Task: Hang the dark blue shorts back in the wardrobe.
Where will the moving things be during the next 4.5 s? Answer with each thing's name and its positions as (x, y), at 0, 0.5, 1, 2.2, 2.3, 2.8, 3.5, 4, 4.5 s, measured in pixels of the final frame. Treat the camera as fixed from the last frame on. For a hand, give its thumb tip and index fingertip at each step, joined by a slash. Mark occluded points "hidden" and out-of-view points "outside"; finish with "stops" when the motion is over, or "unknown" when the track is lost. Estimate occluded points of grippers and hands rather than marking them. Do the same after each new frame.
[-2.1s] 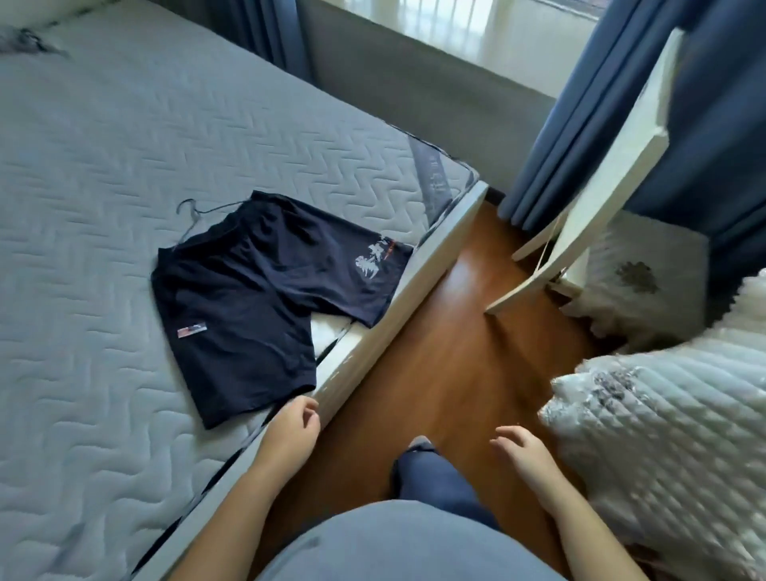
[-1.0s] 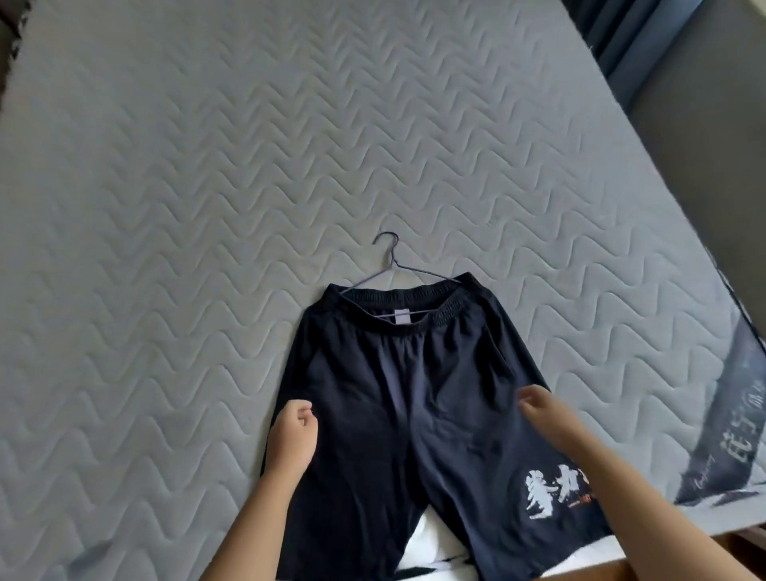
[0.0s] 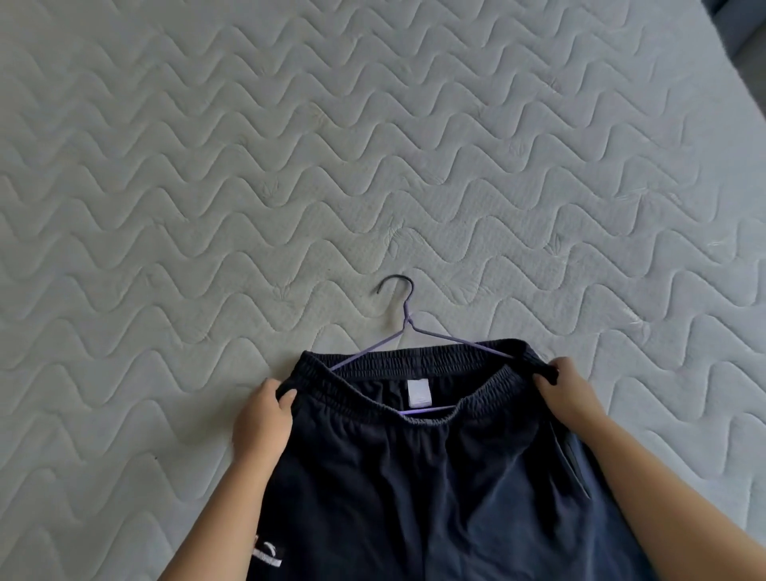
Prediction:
dark blue shorts on a purple hanger: (431, 491) outside outside outside hidden hidden hidden hidden outside
left hand: (286, 385)/(281, 391) (254, 549)/(243, 532) outside unknown
right hand: (535, 375)/(549, 370) (614, 510)/(622, 503) outside unknown

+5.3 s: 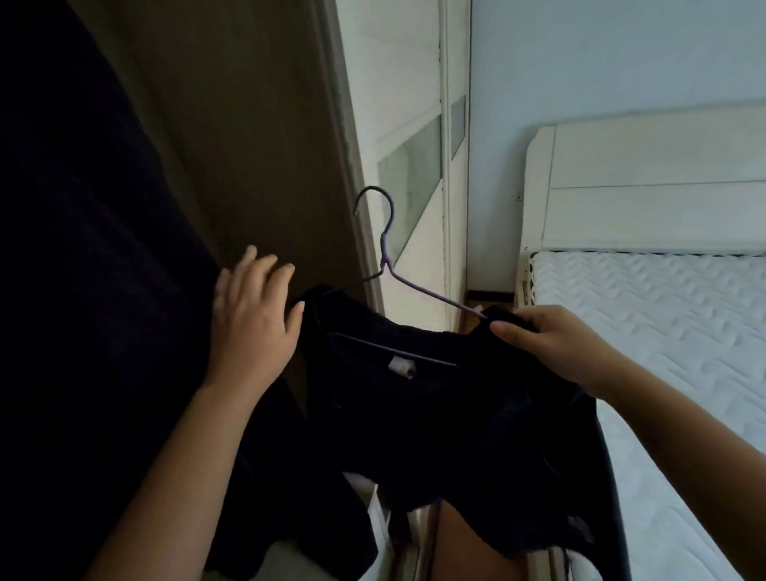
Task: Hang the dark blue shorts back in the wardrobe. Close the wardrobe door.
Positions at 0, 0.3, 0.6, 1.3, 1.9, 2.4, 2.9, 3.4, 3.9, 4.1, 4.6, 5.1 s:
dark blue shorts on a purple hanger: (443, 437) (355, 382) (300, 308) (172, 186) (177, 170) (214, 186) (210, 210) (210, 210) (210, 210) (210, 210) hidden hidden
white sliding wardrobe door: (401, 192) (401, 192) (401, 192) (401, 192) (401, 192) (401, 192) (401, 192) (388, 85) (398, 113) (398, 124) (372, 162) (238, 238)
left hand: (294, 307)/(284, 271) (226, 264)/(210, 226) (171, 238)/(160, 218) (28, 58)/outside (43, 47)/outside (62, 65)/(16, 14) (98, 104)/(41, 18) (145, 156)/(87, 73) (240, 242)/(220, 221) (243, 288)/(231, 274) (203, 387)/(187, 366) outside
right hand: (486, 323)/(491, 344) (378, 246)/(371, 268) (291, 146)/(290, 169) outside/(104, 17) outside (132, 1)/(145, 20) (218, 62)/(200, 21) (332, 132)/(362, 80) (328, 144)/(359, 68) (319, 154)/(349, 76) (245, 206)/(273, 118) outside/(6, 206)

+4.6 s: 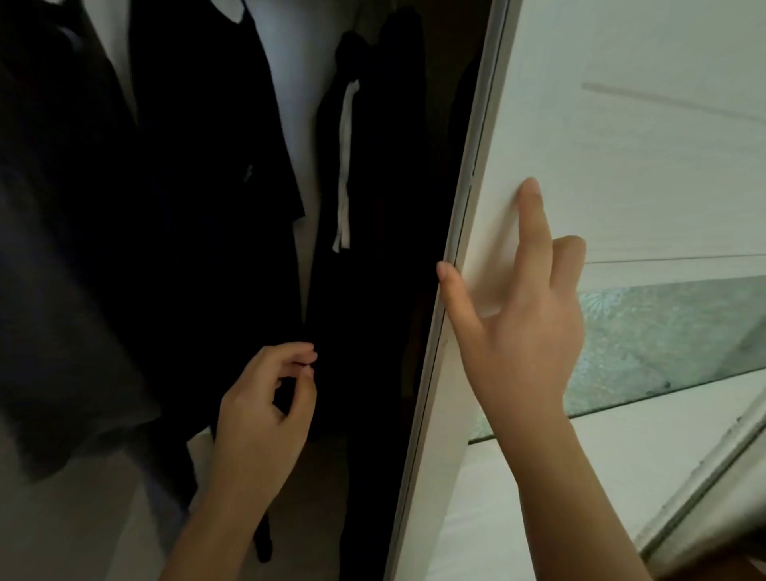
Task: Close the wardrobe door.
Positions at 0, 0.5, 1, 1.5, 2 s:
white sliding wardrobe door: (604, 287) (327, 296) outside outside outside
left hand: (317, 369)/(321, 347) (20, 420)/(46, 377) outside unknown
right hand: (438, 259)/(527, 192) (183, 275)/(264, 195) outside outside outside

